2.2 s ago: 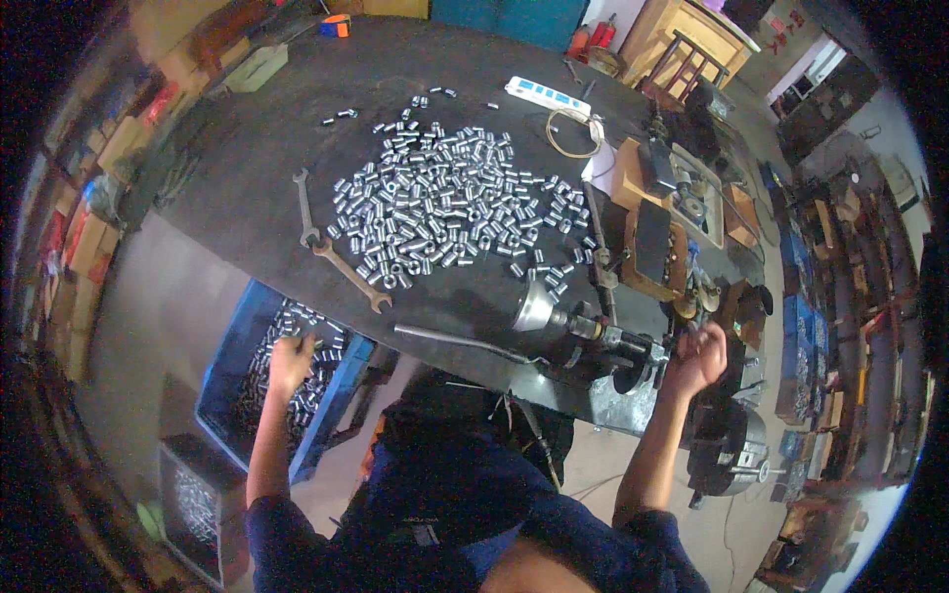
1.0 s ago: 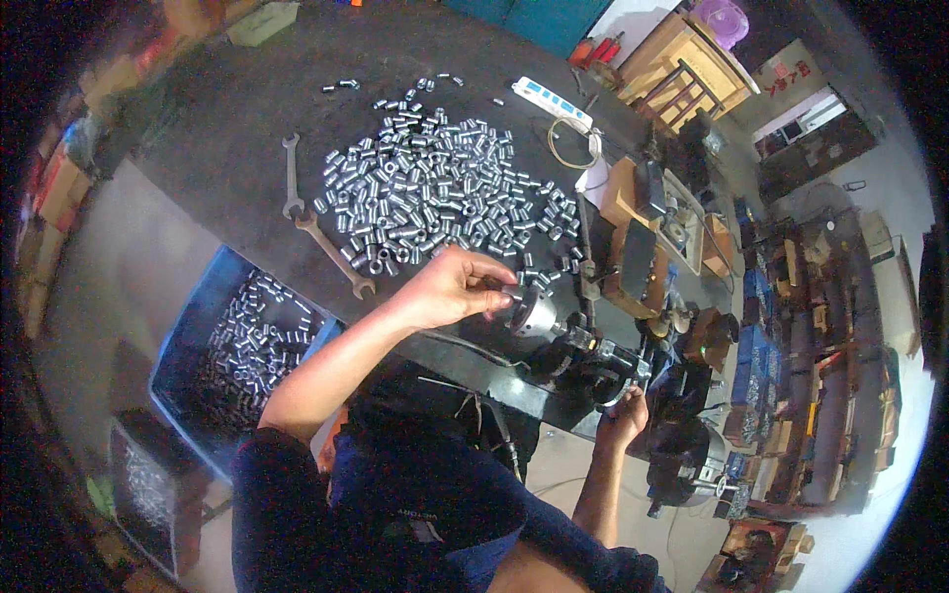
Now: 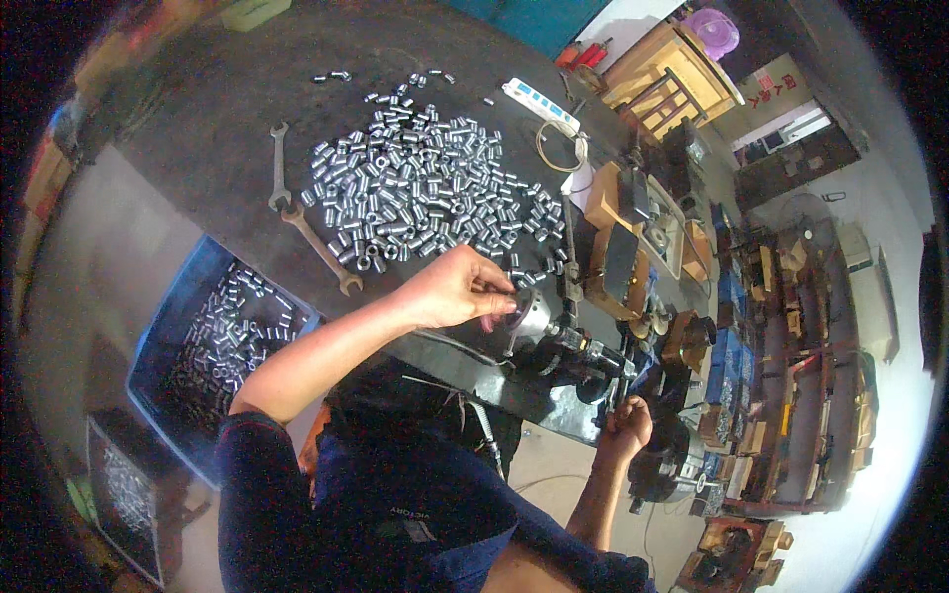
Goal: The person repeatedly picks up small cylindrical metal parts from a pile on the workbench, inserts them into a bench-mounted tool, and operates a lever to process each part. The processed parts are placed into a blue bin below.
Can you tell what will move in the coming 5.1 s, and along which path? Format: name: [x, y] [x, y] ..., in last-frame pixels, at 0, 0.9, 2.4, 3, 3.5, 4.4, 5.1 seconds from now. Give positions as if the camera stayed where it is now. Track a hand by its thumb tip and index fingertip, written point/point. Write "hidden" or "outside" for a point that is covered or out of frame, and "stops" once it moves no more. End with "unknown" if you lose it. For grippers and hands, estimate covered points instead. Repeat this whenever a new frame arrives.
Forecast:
metal crank handle of bench tool: [615, 396] [612, 396] [610, 398] [631, 376] [614, 361] [603, 374] [608, 381]
small cylindrical metal part: [513, 301] [508, 293] hidden [491, 308] [430, 289] hidden hidden
left hand: [510, 310]/[514, 302] [512, 291]/[503, 308] [512, 291]/[487, 303] [497, 286]/[470, 306] [434, 267]/[412, 295] [495, 284]/[498, 270] [482, 280]/[490, 273]
right hand: [645, 404]/[631, 402] [643, 402]/[628, 398] [651, 400]/[632, 397] [676, 368]/[665, 366] [636, 340]/[629, 336] [607, 377]/[603, 370] [613, 384]/[607, 379]

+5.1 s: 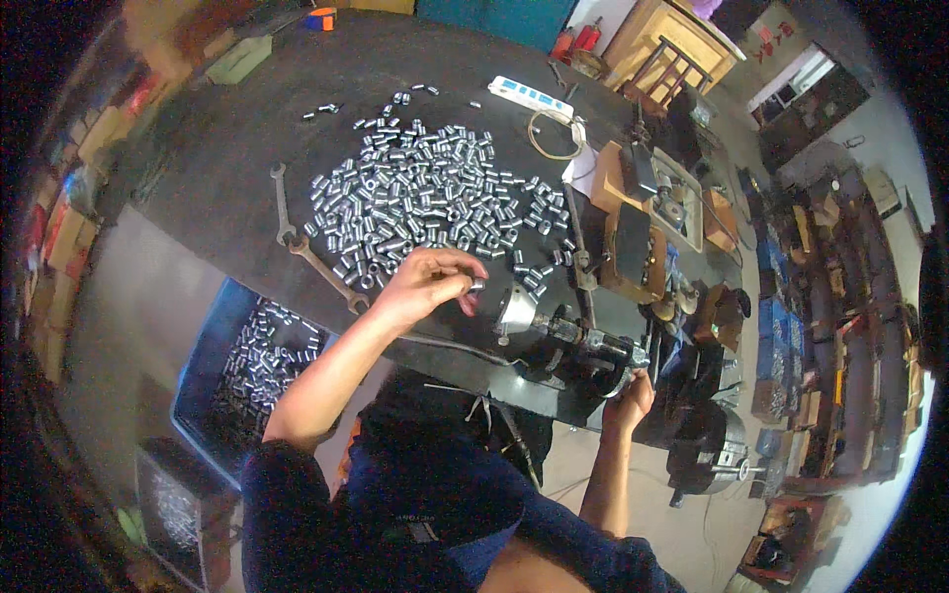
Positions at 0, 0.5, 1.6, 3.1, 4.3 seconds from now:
metal crank handle of bench tool: [635, 371] [637, 371] [640, 385] [633, 339] [626, 392]
small cylindrical metal part: [476, 285] [495, 299] [501, 303] hidden [359, 301]
left hand: [470, 283]/[480, 275] [494, 289]/[486, 287] [501, 304]/[494, 300] [451, 268]/[446, 286] [349, 285]/[349, 311]
right hand: [640, 373]/[633, 369] [645, 370]/[635, 369] [679, 389]/[661, 388] [659, 319]/[659, 311] [663, 395]/[648, 394]

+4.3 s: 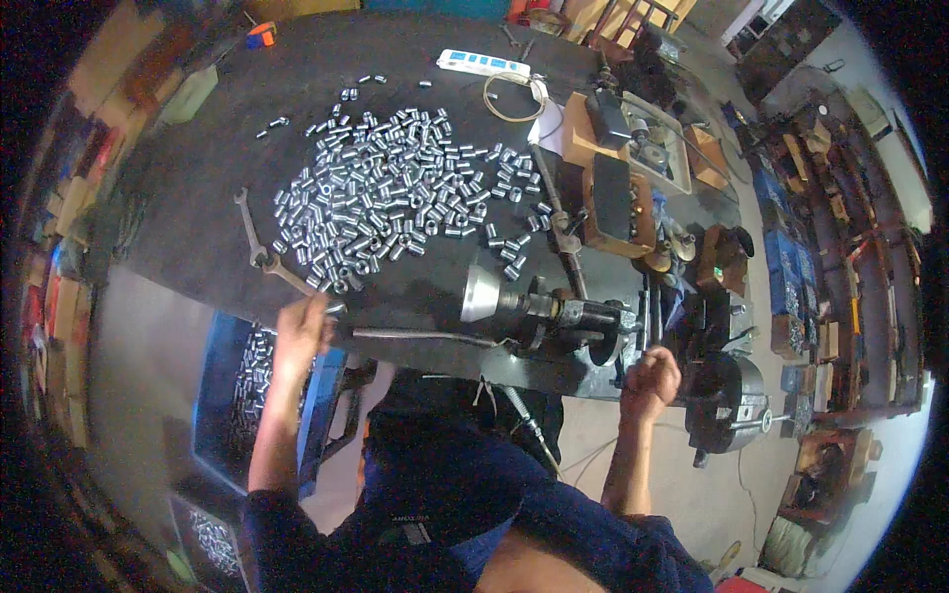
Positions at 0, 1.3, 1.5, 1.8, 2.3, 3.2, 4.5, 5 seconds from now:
metal crank handle of bench tool: [629, 356] [640, 332] [638, 334] [642, 332] [638, 352] [637, 342] [637, 358] [636, 324]
left hand: [323, 294]/[328, 321] [522, 285]/[512, 280] [488, 289]/[485, 279] [443, 289]/[450, 274] [462, 294]/[467, 283] [465, 272]/[450, 290] [269, 380]/[263, 387] [491, 264]/[496, 249]
right hand: [668, 355]/[652, 356] [644, 334]/[636, 330] [644, 333]/[637, 328] [647, 328]/[638, 328] [680, 348]/[662, 350] [664, 344]/[647, 345] [695, 368]/[672, 360] [637, 320]/[630, 313]

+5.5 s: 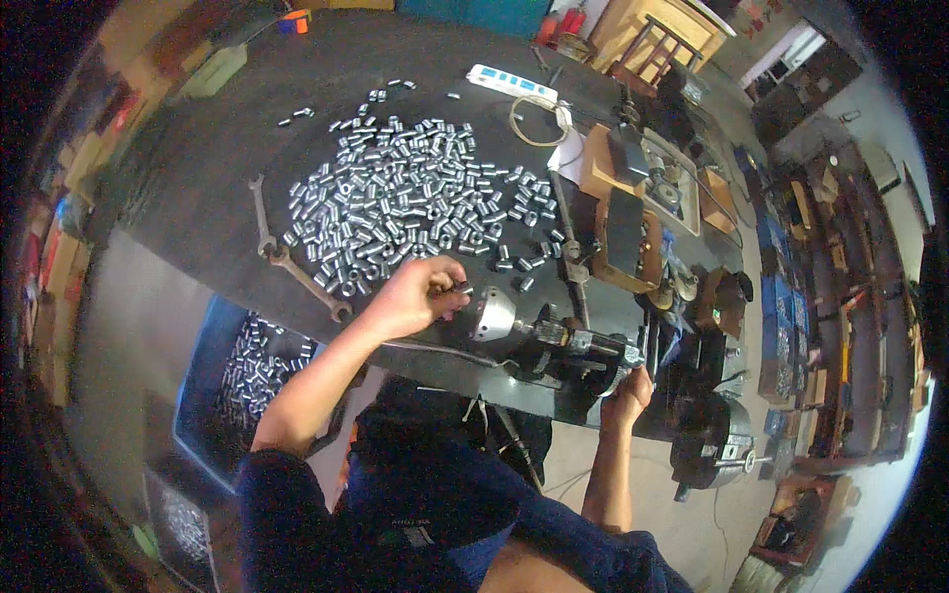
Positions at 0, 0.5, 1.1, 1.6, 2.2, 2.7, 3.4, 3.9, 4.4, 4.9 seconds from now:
metal crank handle of bench tool: [630, 368] [637, 366] [647, 339] [630, 383] [644, 379] [643, 333] [634, 350] [631, 366] [632, 363] [631, 373]
small cylindrical metal part: [463, 288] [481, 301] hidden hidden [472, 309] [388, 314] hidden hidden hidden hidden
left hand: [464, 302]/[464, 285] [479, 307]/[481, 298] [484, 293]/[465, 308] [479, 296]/[459, 311] [470, 293]/[450, 309] [381, 300]/[373, 327] [483, 275]/[487, 268] [490, 274]/[492, 268] [471, 306]/[475, 299] [476, 301]/[475, 307]
right hand: [642, 365]/[632, 363] [648, 374]/[636, 374] [668, 304]/[657, 306] [682, 385]/[659, 383] [705, 371]/[688, 370] [678, 312]/[668, 307] [635, 352]/[631, 342] [635, 362]/[629, 359] [641, 367]/[633, 365] [654, 374]/[637, 375]

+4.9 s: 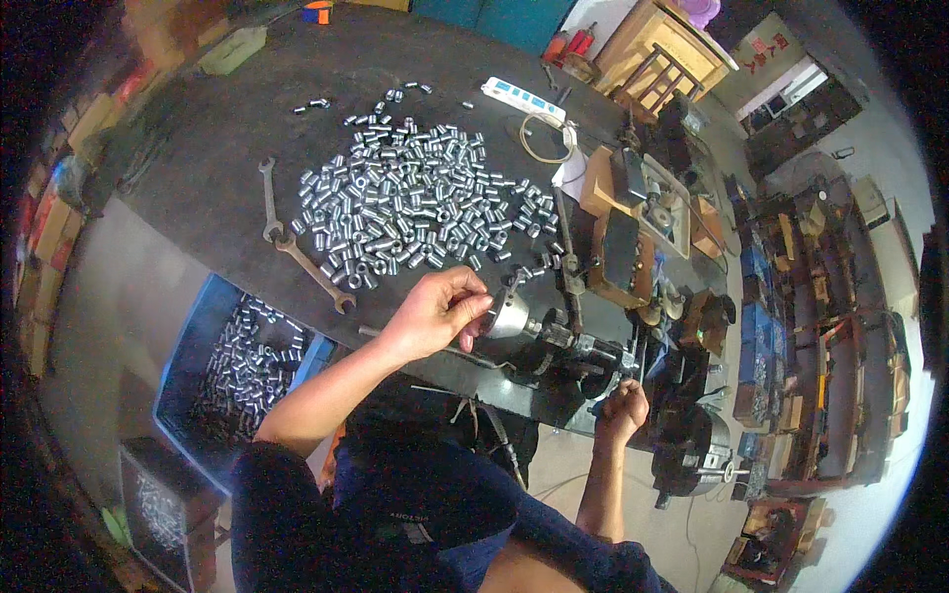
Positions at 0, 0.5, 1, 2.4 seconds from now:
metal crank handle of bench tool: [620, 381] [618, 387] [628, 345] [603, 393]
left hand: [488, 299]/[486, 306] [489, 298]/[486, 302] [494, 294]/[477, 305] [459, 278]/[444, 305]
right hand: [642, 383]/[625, 384] [648, 390]/[635, 392] [655, 316]/[642, 315] [613, 407]/[614, 395]

